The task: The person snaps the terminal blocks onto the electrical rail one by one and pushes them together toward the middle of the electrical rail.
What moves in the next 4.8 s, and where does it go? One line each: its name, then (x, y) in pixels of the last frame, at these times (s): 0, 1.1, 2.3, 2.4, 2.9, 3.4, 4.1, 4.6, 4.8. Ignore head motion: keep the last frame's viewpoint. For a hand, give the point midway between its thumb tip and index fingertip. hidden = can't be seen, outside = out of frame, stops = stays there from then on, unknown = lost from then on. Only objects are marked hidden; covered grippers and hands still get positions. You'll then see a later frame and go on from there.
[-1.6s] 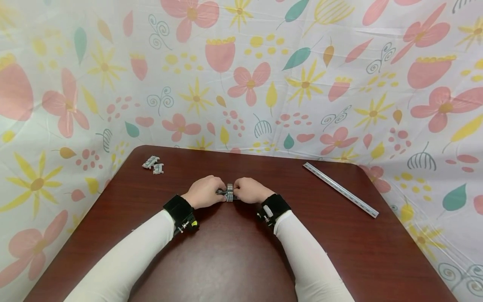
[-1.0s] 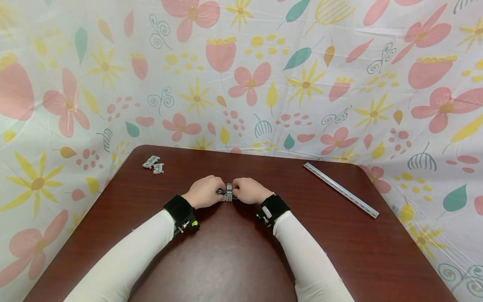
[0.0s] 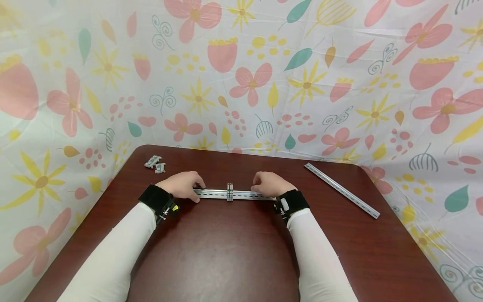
metal rail with mounted terminal blocks: (233, 195) (233, 186) (236, 168) stops
left hand: (210, 196) (211, 184) (215, 165) (216, 165) (215, 164) (216, 164) (252, 178) (271, 188) (278, 192)
right hand: (260, 187) (269, 189) (268, 171) (269, 171) (269, 172) (275, 173) (302, 178) (329, 183) (338, 187)

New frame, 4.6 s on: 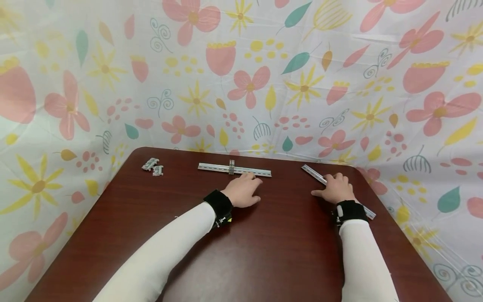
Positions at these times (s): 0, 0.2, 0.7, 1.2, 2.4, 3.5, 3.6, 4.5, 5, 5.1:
slotted metal rail: (337, 190) (337, 190) (337, 190) (336, 189) (335, 189) (325, 182) (322, 180) (286, 174) (267, 177) (264, 178)
left hand: (269, 190) (276, 194) (292, 204) (295, 206) (293, 207) (285, 191) (283, 185) (271, 171) (263, 174) (261, 176)
right hand: (326, 184) (335, 188) (350, 195) (355, 199) (357, 202) (344, 192) (341, 190) (308, 183) (296, 186) (293, 187)

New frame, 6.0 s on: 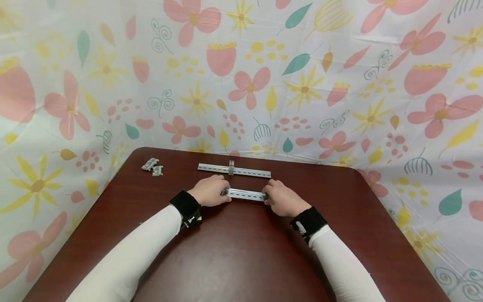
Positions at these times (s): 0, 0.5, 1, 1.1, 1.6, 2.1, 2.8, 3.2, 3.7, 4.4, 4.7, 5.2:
slotted metal rail: (244, 195) (237, 200) (231, 204) stops
left hand: (235, 198) (227, 203) (220, 205) (219, 205) (220, 207) (219, 207) (214, 198) (193, 175) (166, 162) (160, 166) stops
right hand: (272, 198) (264, 205) (258, 208) stops

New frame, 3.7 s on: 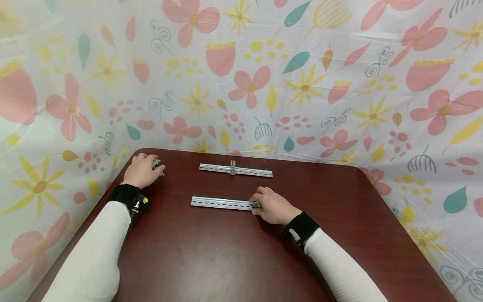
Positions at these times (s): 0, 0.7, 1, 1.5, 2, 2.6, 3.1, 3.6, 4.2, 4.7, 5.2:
gray terminal block: (155, 162) (154, 163) (153, 165) (152, 166) (151, 165) (166, 162) (183, 167) (199, 174) (220, 186) (234, 196) (238, 200)
left hand: (168, 162) (162, 167) (161, 170) (159, 170) (158, 166) (173, 165) (191, 169) (207, 176) (227, 190) (239, 200) (241, 204)
right hand: (258, 208) (258, 208) (258, 208) (259, 208) (259, 208) (259, 208) (259, 208) (259, 208) (256, 207) (252, 206) (248, 207)

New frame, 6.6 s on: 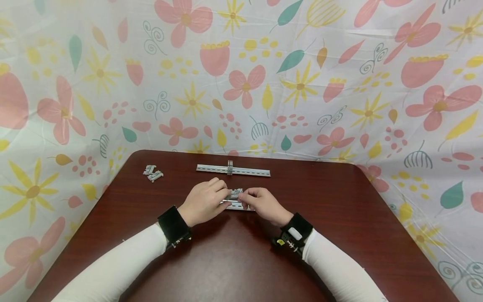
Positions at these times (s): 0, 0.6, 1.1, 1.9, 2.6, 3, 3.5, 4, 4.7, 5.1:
gray terminal block: (235, 195) (233, 193) (234, 186) (237, 190) (239, 191) (237, 192) (231, 191) (228, 195) (227, 200) (227, 202)
left hand: (237, 198) (235, 194) (237, 192) (240, 196) (232, 205) (228, 207) stops
right hand: (247, 201) (245, 199) (246, 194) (247, 197) (248, 198) (248, 196) (244, 192) (237, 191) (236, 196) (235, 198)

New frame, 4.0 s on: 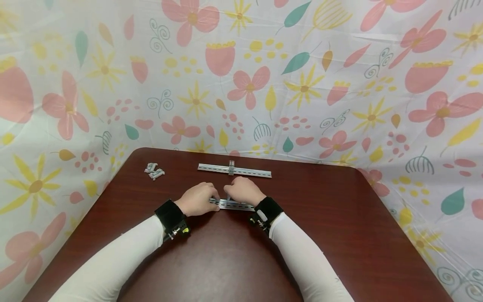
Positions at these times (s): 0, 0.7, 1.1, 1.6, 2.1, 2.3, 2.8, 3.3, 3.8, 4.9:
right hand: (238, 192) (237, 196) (236, 198) (236, 200) (236, 200) (236, 201) (236, 202) stops

